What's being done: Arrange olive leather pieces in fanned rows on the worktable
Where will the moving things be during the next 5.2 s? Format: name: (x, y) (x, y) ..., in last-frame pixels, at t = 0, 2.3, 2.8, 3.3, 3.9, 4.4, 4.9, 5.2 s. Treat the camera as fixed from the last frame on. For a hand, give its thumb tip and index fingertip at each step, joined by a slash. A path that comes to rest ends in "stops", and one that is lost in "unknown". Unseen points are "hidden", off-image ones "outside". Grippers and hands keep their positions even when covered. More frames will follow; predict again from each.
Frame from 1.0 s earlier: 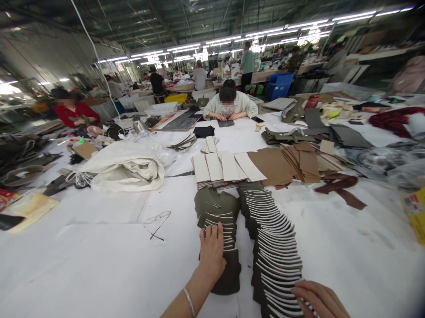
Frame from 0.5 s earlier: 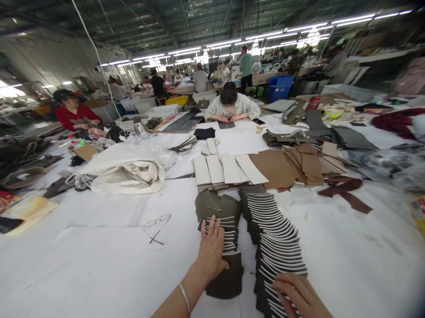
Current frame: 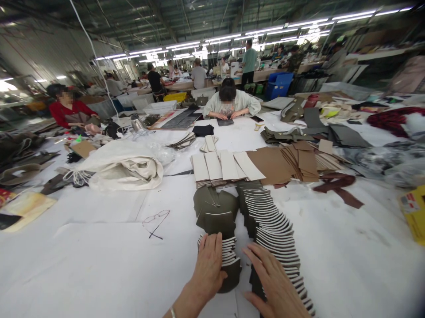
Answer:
thick bunch of olive leather pieces: (217, 220) (217, 220) (217, 220) (222, 220) (217, 241) (205, 236) (205, 226) (203, 224)
left hand: (221, 273)/(224, 237) outside (208, 247)/(213, 227) (214, 230)/(221, 213) (210, 244)/(215, 239) (191, 237)/(196, 231) (197, 219)/(200, 214) (188, 227)/(193, 222)

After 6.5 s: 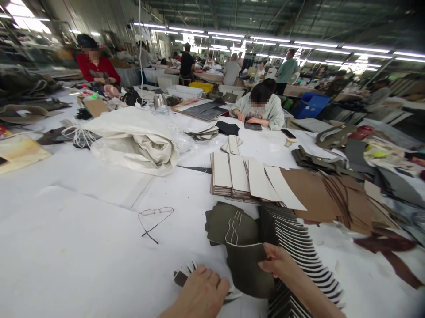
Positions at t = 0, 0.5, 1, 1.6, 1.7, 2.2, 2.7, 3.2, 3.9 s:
thick bunch of olive leather pieces: (227, 274) (228, 263) (227, 263) (228, 263) (228, 263) (228, 275) (229, 278) (227, 289) (205, 301)
left hand: (218, 289)/(222, 293) (233, 275)/(239, 268) (236, 277)/(239, 271) (234, 288)/(238, 272) (235, 286)/(236, 273) (233, 277)/(229, 282) (225, 292)/(230, 274) (220, 304)/(219, 260) (188, 311)/(198, 249)
right hand: (261, 263)/(254, 254) (251, 243)/(249, 216) (246, 245)/(245, 231) (246, 250)/(243, 241) (246, 254)/(240, 244) (233, 224)/(233, 218) (232, 235)/(236, 234) outside/(233, 269) outside/(211, 308)

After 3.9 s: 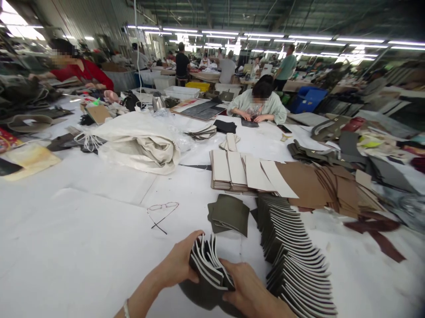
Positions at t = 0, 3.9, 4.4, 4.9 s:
small stack of olive leather pieces: (229, 215) (241, 214) (248, 206) outside
left hand: (197, 281)/(203, 234) (230, 234)/(239, 208) (230, 208)/(236, 200) outside

